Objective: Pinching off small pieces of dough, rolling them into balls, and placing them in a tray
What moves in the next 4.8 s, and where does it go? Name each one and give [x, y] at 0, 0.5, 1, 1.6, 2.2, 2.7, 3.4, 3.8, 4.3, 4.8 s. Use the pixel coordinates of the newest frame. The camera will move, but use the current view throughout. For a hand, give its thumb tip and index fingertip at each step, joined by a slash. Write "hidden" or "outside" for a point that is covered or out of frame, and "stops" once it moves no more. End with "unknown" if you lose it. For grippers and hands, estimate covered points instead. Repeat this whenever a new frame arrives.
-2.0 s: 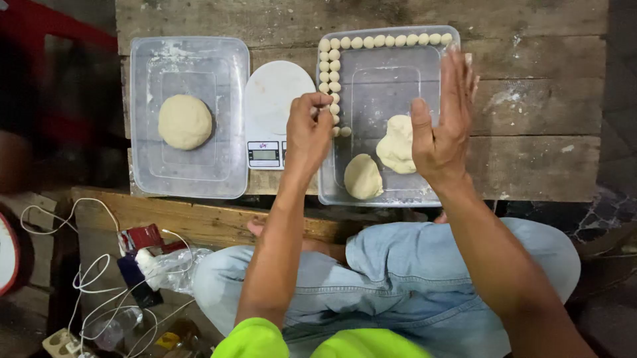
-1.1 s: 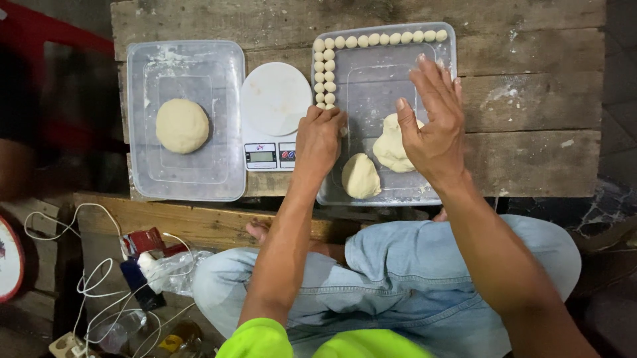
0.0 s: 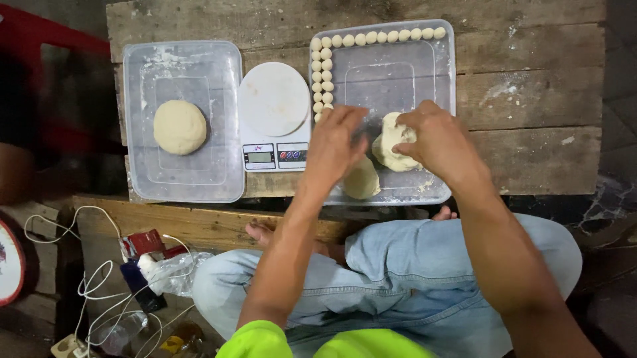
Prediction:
small dough piece: hidden [405, 129] [409, 106] [301, 97] [292, 106] stops
left hand: [364, 139]/[368, 115] [398, 151]/[394, 122] [397, 149]/[391, 133] [299, 104]/[295, 95] [223, 179]/[215, 169] [218, 286]/[216, 275] [303, 349]/[260, 342] outside outside outside
right hand: [401, 149]/[399, 125] [392, 140]/[403, 127] [404, 109]/[412, 90] [411, 92]/[410, 78] [521, 146]/[527, 134] [522, 248]/[544, 255] [415, 347]/[466, 322] outside [439, 209]/[440, 213] [541, 245]/[535, 224]

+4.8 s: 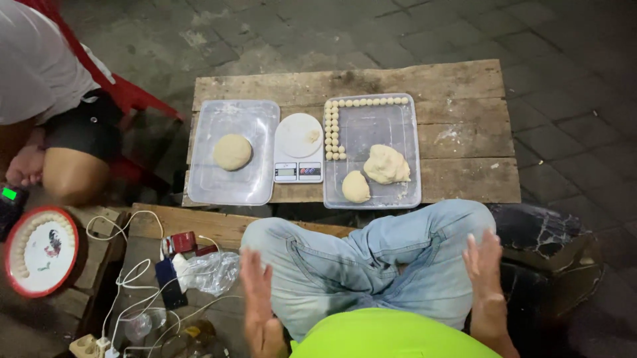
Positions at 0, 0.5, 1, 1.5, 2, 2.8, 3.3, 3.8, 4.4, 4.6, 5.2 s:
small dough piece: [313, 136] [313, 136] [342, 152] [374, 169] [361, 123] [365, 131] [363, 135] stops
left hand: [273, 313]/[242, 262] [285, 182]/[261, 163] [314, 138]/[310, 132] [371, 170]/[372, 164] [356, 117]/[356, 112] [361, 127]/[361, 119] [359, 126]/[358, 122] [358, 126]/[359, 131] [356, 130]/[358, 133] stops
right hand: [496, 245]/[491, 232] [458, 212]/[477, 177] [412, 187]/[417, 169] [380, 170]/[382, 161] [364, 122]/[367, 119] [367, 127]/[368, 123] [364, 134]/[367, 127] [362, 132]/[364, 125] [365, 139]/[368, 134] [363, 137]/[370, 127] [366, 136]/[368, 133]

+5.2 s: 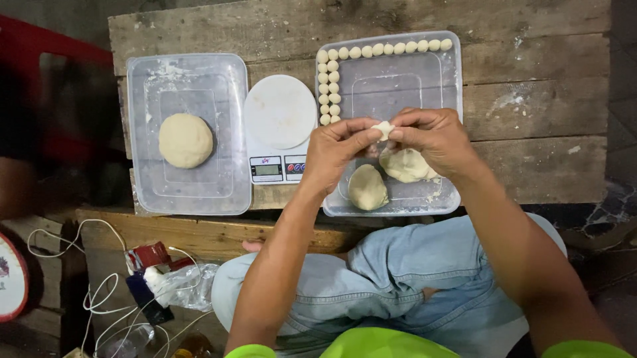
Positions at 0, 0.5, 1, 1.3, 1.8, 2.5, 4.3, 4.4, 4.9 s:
small dough piece: [384, 129] [371, 127] [379, 126] [376, 133] [380, 125] [381, 130] hidden hidden hidden
left hand: [379, 131]/[376, 123] [378, 128]/[377, 126] [376, 127]/[373, 118] [369, 128]/[373, 129] [381, 134]/[372, 117] [379, 126]/[381, 131] [417, 225]/[412, 187] [418, 217]/[413, 178] [420, 231]/[420, 196]
right hand: [390, 135]/[391, 126] [374, 148]/[382, 119] [385, 132]/[386, 120] [382, 138]/[384, 125] [386, 129]/[388, 120] [379, 139]/[384, 121] [389, 232]/[426, 164] [374, 257]/[400, 196] [386, 248]/[402, 200]

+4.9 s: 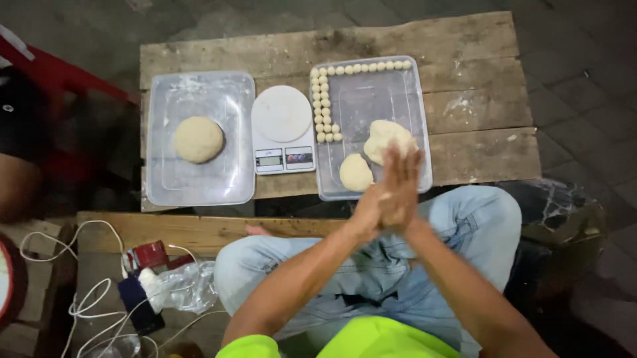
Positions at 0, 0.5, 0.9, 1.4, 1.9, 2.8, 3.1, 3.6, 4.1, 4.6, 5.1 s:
large irregular dough lump: [388, 140] [388, 140] [388, 140] [388, 140] [388, 140] [381, 137] [367, 140] [403, 130] [395, 130] [396, 116] [407, 127]
small dough piece: hidden hidden hidden [346, 76] [332, 75] [337, 67] stops
left hand: [405, 191]/[402, 162] [388, 175]/[392, 162] [381, 157]/[379, 124] [296, 105]/[274, 80] [299, 103]/[287, 83] [400, 204]/[400, 203] [403, 196]/[403, 197] [391, 190]/[396, 186] [391, 189]/[394, 190] [397, 192]/[395, 189] [403, 185]/[401, 187]
right hand: [379, 197]/[389, 155] [397, 158]/[419, 133] [383, 146]/[381, 137] [345, 82]/[345, 65] [333, 81]/[331, 70] [365, 151]/[371, 127] [361, 150]/[366, 123] [405, 119]/[411, 108] [382, 151]/[375, 126] [398, 107]/[413, 92] [393, 157]/[407, 142]

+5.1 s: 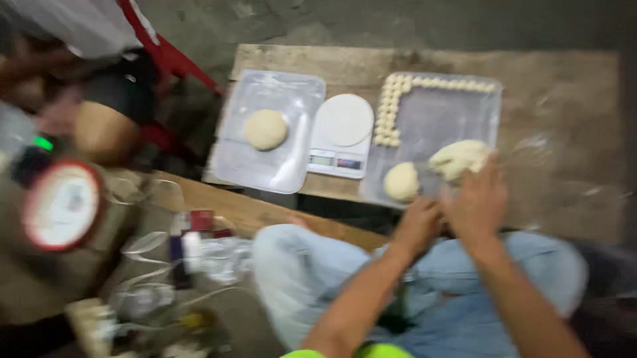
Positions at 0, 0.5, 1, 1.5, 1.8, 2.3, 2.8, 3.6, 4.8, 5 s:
large irregular dough lump: [460, 160] [456, 131] [453, 160] [454, 176] [448, 185] [451, 179] [450, 182] [443, 177] [452, 176] [453, 173]
left hand: [444, 218]/[442, 219] [431, 220]/[433, 218] [437, 220]/[433, 219] [428, 230]/[430, 219] [433, 223]/[433, 216] [432, 219]/[432, 219] [432, 223]/[432, 220] [429, 216]/[431, 218] [449, 186]/[456, 166] [456, 189]/[464, 159]
right hand: [440, 187]/[457, 175] [441, 135]/[458, 123] [432, 178]/[457, 144] [438, 176]/[482, 152] [442, 178]/[457, 171] [459, 163]/[458, 160] [458, 169]/[456, 157] [424, 181]/[448, 158] [463, 172]/[464, 164] [459, 172]/[463, 167]

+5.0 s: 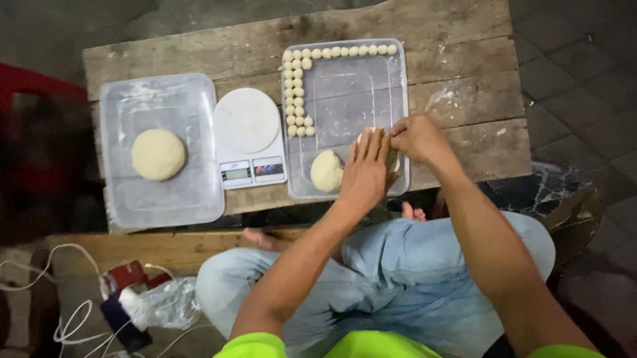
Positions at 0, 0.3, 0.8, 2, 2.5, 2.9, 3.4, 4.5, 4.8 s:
small dough piece: hidden hidden hidden [247, 125] [254, 116] [254, 116] [254, 116] [347, 129] [353, 130]
left hand: [387, 171]/[388, 137] [395, 171]/[383, 132] [396, 164]/[389, 132] [251, 121]/[249, 115] [342, 139]/[340, 121] [381, 168]/[380, 148] [365, 141]/[355, 127] [344, 134]/[341, 130] [354, 136]/[346, 119]
right hand: [389, 143]/[393, 135] [384, 147]/[392, 139] [394, 145]/[394, 139] [379, 118]/[379, 106] [388, 139]/[387, 128] [390, 139]/[387, 134] [372, 128]/[367, 120] [351, 134]/[349, 121] [359, 131]/[356, 126]

